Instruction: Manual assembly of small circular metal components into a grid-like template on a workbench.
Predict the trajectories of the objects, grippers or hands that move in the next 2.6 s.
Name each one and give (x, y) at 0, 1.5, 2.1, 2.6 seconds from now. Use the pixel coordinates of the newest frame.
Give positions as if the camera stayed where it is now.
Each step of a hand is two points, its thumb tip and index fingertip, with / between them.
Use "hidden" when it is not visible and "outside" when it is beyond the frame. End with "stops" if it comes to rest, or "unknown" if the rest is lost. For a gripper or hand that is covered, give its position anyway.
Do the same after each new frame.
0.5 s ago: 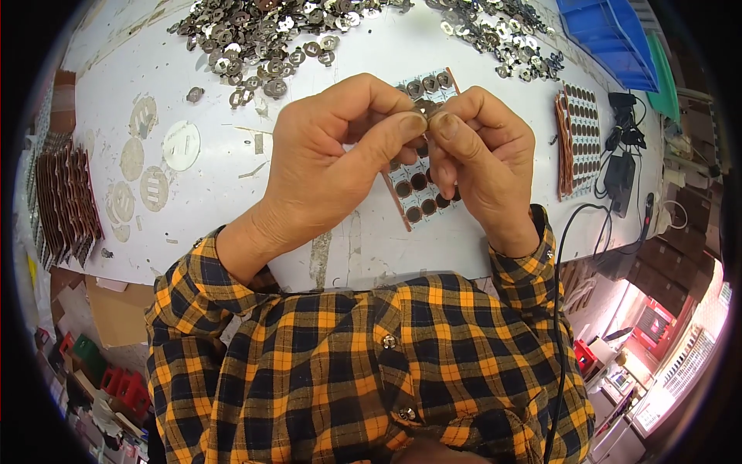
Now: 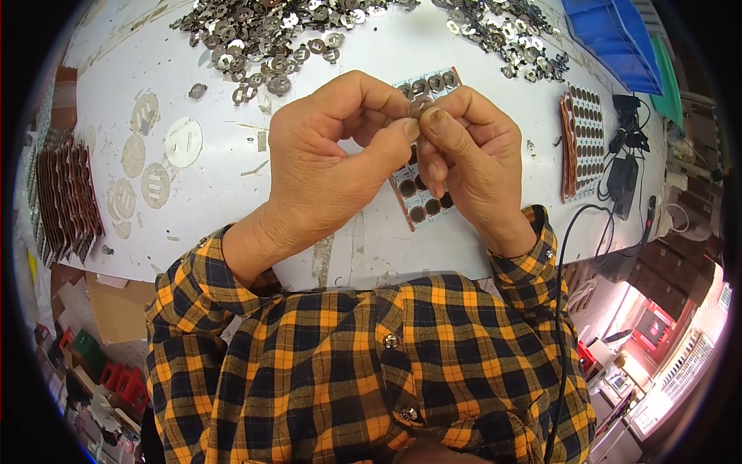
small round metal component: (421, 107) (424, 122) stops
grid template board with round recesses: (425, 151) (425, 144) (440, 148) (441, 146)
left hand: (409, 125)/(406, 112) (425, 236)/(426, 220) (429, 242)/(423, 230) (431, 238)/(425, 229)
right hand: (433, 107)/(426, 126) (433, 115)/(421, 98) (434, 132)/(419, 117) (448, 129)/(433, 118)

